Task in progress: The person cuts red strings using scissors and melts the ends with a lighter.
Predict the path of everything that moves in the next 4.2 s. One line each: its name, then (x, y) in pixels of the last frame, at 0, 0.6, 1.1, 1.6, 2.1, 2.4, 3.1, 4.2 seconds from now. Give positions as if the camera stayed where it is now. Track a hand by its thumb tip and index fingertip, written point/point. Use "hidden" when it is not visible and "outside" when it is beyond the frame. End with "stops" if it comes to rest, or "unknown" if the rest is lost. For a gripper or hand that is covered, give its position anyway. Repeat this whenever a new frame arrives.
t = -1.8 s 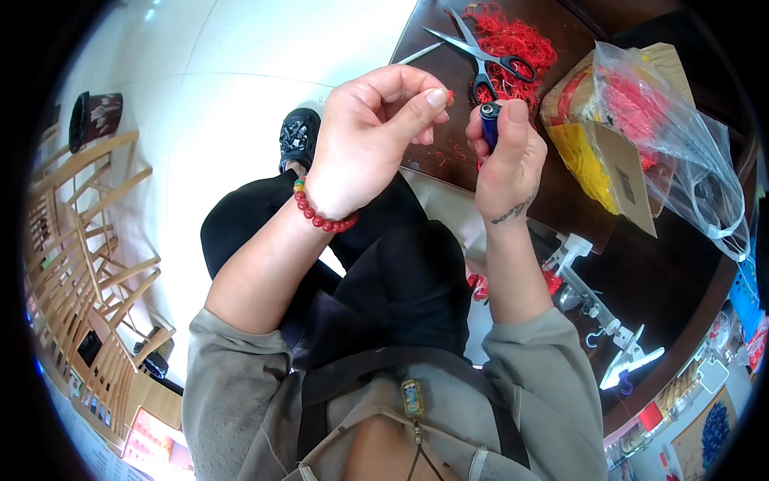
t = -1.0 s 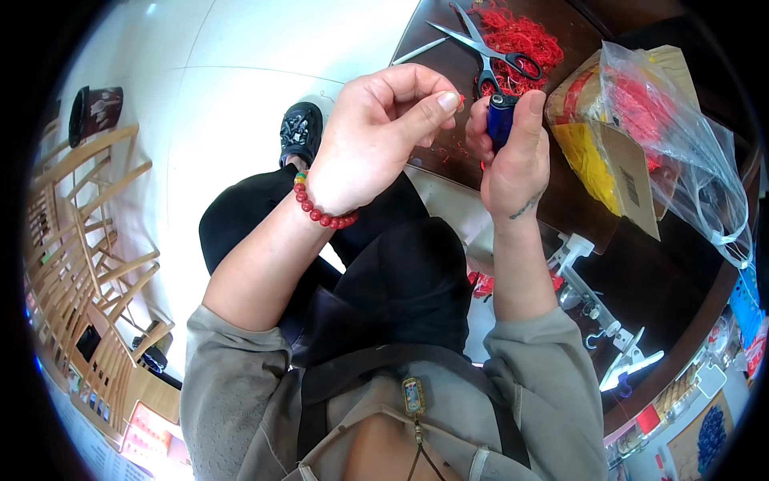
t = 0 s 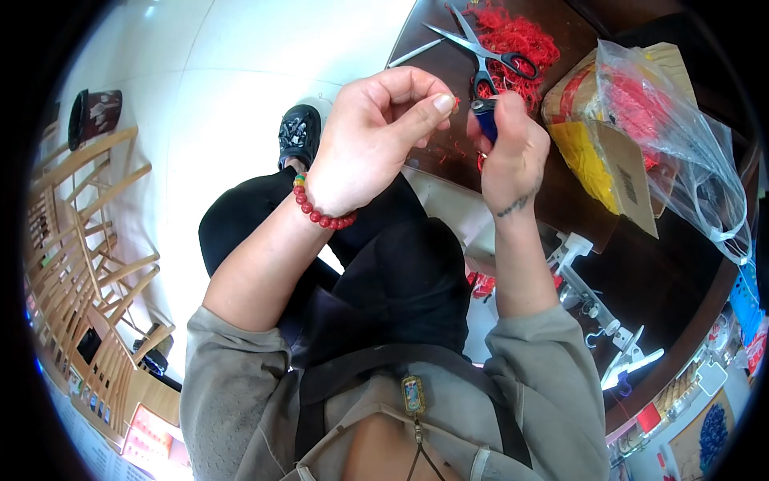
blue lighter: (485, 119) (502, 125) (481, 122) (482, 118) (516, 139) (478, 148) (498, 125) (498, 150)
small knotted red string loop: (455, 102) (458, 101) (461, 103) (460, 102) (460, 99) (446, 90) (456, 102) (457, 96)
right hand: (502, 94)/(473, 119) (526, 98)/(486, 132) (506, 95)/(472, 122) (504, 87)/(475, 124) (474, 139)/(478, 99) (434, 152)/(465, 94) (529, 98)/(480, 130) (486, 153)/(471, 94)

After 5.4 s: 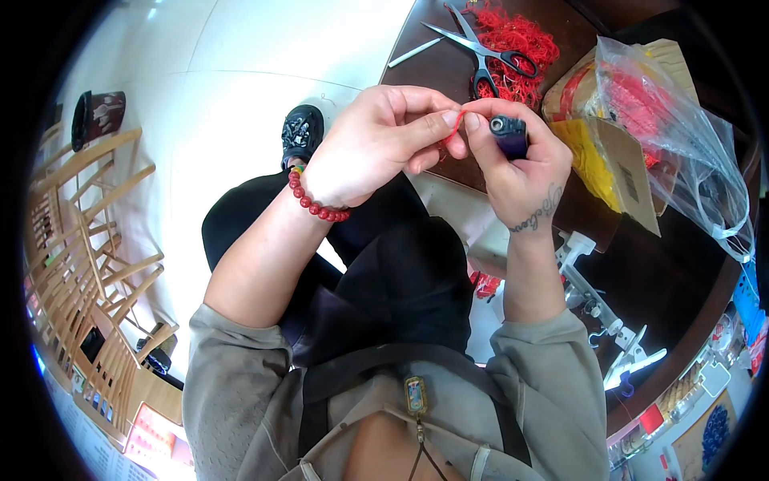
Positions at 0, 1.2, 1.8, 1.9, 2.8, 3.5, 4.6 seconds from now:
blue lighter: (511, 136) (523, 131) (516, 123) (516, 124) (510, 157) (559, 319) (564, 311)
small knotted red string loop: (457, 124) (466, 121) (456, 125) (457, 123) (463, 150) (525, 318) (553, 286)
left hand: (452, 109)/(465, 124) (447, 116)/(463, 123) (431, 98)/(462, 120) (426, 92)/(464, 118) (441, 133)/(467, 140) (521, 318)/(516, 319) (545, 292)/(546, 286)
right hand: (473, 121)/(474, 107) (482, 125)/(473, 115) (492, 136)/(480, 132) (494, 137)/(482, 133) (478, 159)/(459, 134) (540, 319)/(527, 319) (561, 301)/(564, 294)

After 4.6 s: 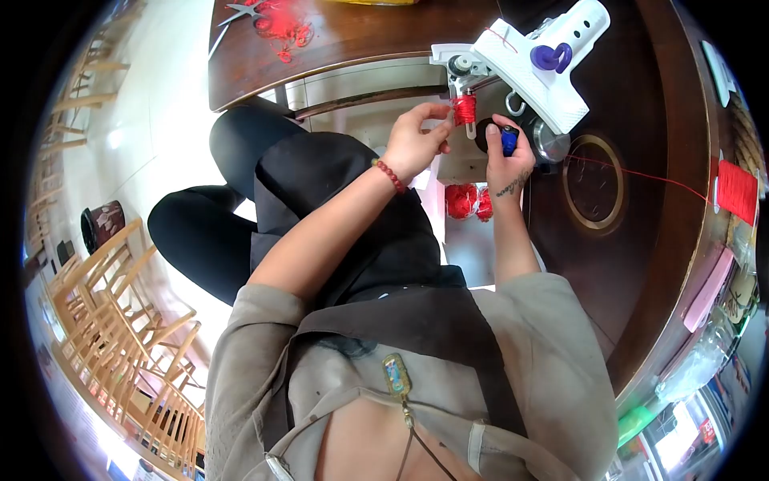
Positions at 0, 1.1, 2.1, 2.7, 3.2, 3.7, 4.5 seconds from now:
blue lighter: (509, 139) (287, 55) (240, 30) (239, 31) (227, 35) (233, 21) (227, 33)
small knotted red string loop: hidden (268, 57) (226, 44) (218, 50) (212, 55) (208, 53) (203, 51)
left hand: (449, 122)/(451, 118) (115, 262)/(107, 241) (221, 53)/(227, 49) (206, 57)/(216, 53) (201, 57)/(212, 56) (196, 58)/(205, 58) (194, 56)/(203, 56)
right hand: (489, 126)/(496, 121) (277, 60)/(275, 52) (230, 27)/(231, 33) (221, 51)/(225, 47) (216, 52)/(221, 54) (218, 41)/(223, 41) (214, 51)/(214, 42)

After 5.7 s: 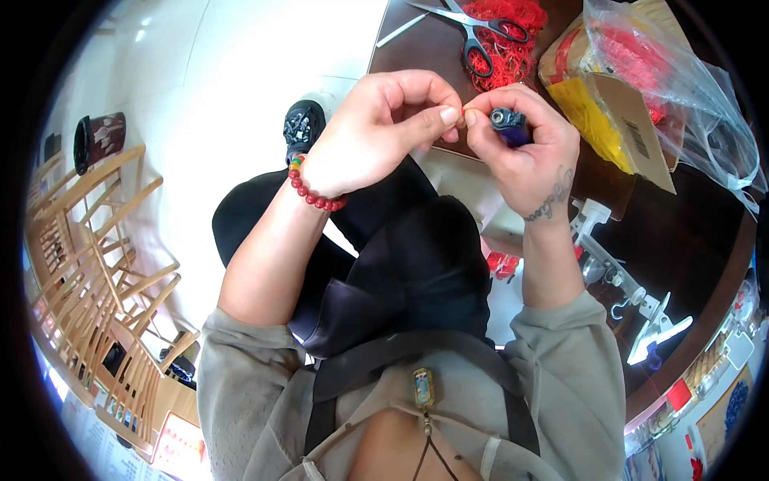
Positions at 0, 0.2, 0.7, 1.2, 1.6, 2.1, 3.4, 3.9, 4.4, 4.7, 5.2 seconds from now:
blue lighter: (511, 127) (520, 124) (508, 127) (534, 129) (521, 129) (532, 130) (508, 118) (537, 145) (521, 135) stops
small knotted red string loop: (463, 115) (461, 108) (462, 111) (467, 106) (472, 111) (464, 109) hidden hidden (469, 96) hidden hidden
left hand: (453, 113)/(460, 123) (451, 107)/(456, 119) (454, 108)/(459, 120) (456, 101)/(465, 108) (464, 110)/(470, 116) (458, 102)/(464, 111) (461, 108)/(454, 104) (464, 107)/(456, 123) (469, 111)/(458, 123) (468, 116)/(466, 119) (469, 123)/(468, 113)
right hand: (471, 115)/(476, 102) (469, 110)/(473, 105) (471, 117)/(477, 102) (488, 111)/(491, 104) (478, 115)/(488, 104) (485, 113)/(488, 111) (478, 109)/(489, 104) (496, 117)/(494, 78) (478, 119)/(476, 96) (478, 119)/(470, 105) (480, 115)/(482, 116)

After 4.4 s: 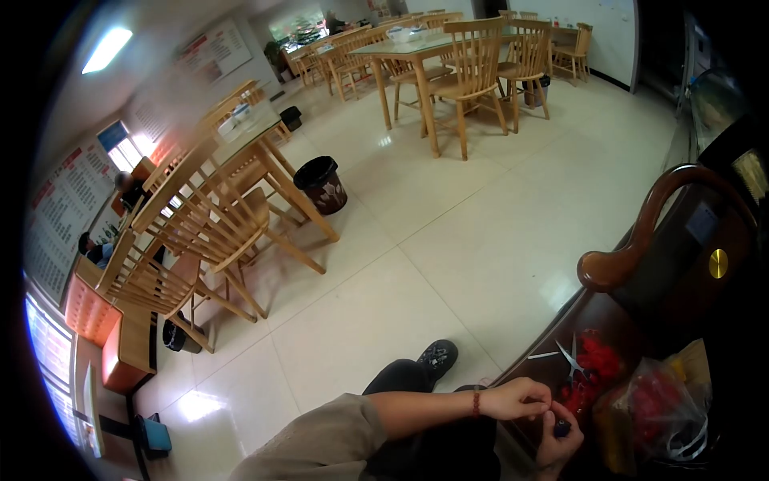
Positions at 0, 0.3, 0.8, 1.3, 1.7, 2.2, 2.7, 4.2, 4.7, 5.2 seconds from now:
small knotted red string loop: (552, 403) hidden hidden hidden hidden (555, 406) (552, 408) (555, 414) (551, 420) (555, 413)
left hand: (548, 408)/(540, 412) (547, 410)/(545, 411) (545, 412)/(547, 409) (545, 414)/(542, 412) (546, 415)/(542, 416) (552, 403)/(549, 408) (547, 410)/(547, 410) (553, 418)/(552, 419) (547, 424)/(546, 425) (552, 409)/(549, 412)
right hand: (548, 414)/(554, 404) (548, 414)/(549, 407) (551, 412)/(551, 413) (550, 414)/(552, 416) (561, 415)/(561, 421) (554, 413)/(559, 414) (552, 416)/(556, 413) (558, 418)/(560, 415) (552, 426)/(554, 422) (560, 419)/(564, 417)

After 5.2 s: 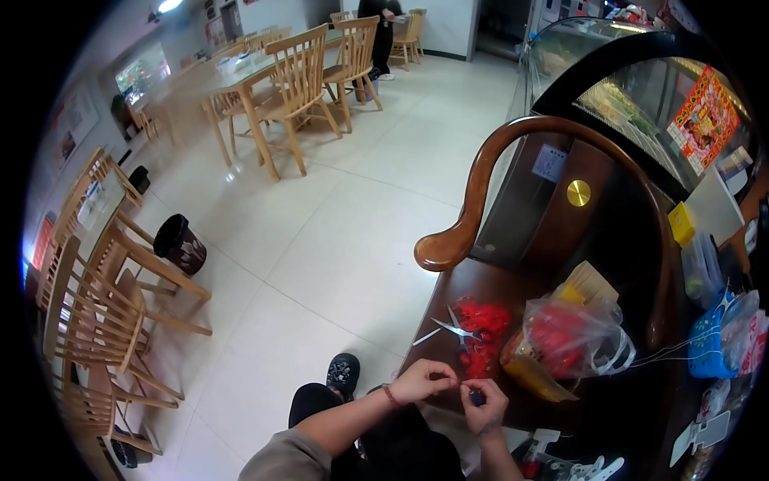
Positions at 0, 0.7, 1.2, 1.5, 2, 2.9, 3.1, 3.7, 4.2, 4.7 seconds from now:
blue lighter: (477, 398) (472, 394) (471, 393) (469, 391) (468, 389) (469, 389) (470, 390) (479, 381) (480, 388) (482, 388)

